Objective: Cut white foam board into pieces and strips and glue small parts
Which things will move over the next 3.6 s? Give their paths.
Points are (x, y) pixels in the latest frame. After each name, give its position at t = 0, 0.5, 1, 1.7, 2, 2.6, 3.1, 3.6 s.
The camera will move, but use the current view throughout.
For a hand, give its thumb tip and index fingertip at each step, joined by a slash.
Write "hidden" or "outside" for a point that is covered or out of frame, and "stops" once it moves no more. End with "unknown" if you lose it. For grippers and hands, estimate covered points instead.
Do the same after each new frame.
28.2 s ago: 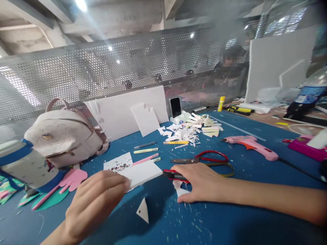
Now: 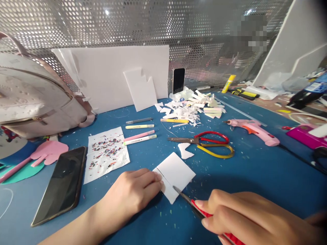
red utility knife: hidden hidden hidden (216, 173) (203, 168) (195, 191) (192, 185) (192, 185)
white foam board square piece: (175, 174) (183, 173) stops
white foam strip: hidden (170, 186) (168, 185) (166, 188) (165, 185) (157, 177) (163, 173) (148, 148)
white foam strip: hidden (167, 192) (165, 189) (165, 191) (164, 192) (165, 188) (165, 188) (152, 156)
left hand: (159, 188)/(166, 186) (160, 189)/(166, 187) (163, 187)/(163, 173) (160, 187)/(158, 184) (159, 184)/(160, 181) (153, 177)/(154, 175) (152, 173)/(150, 172) (144, 154)/(143, 155)

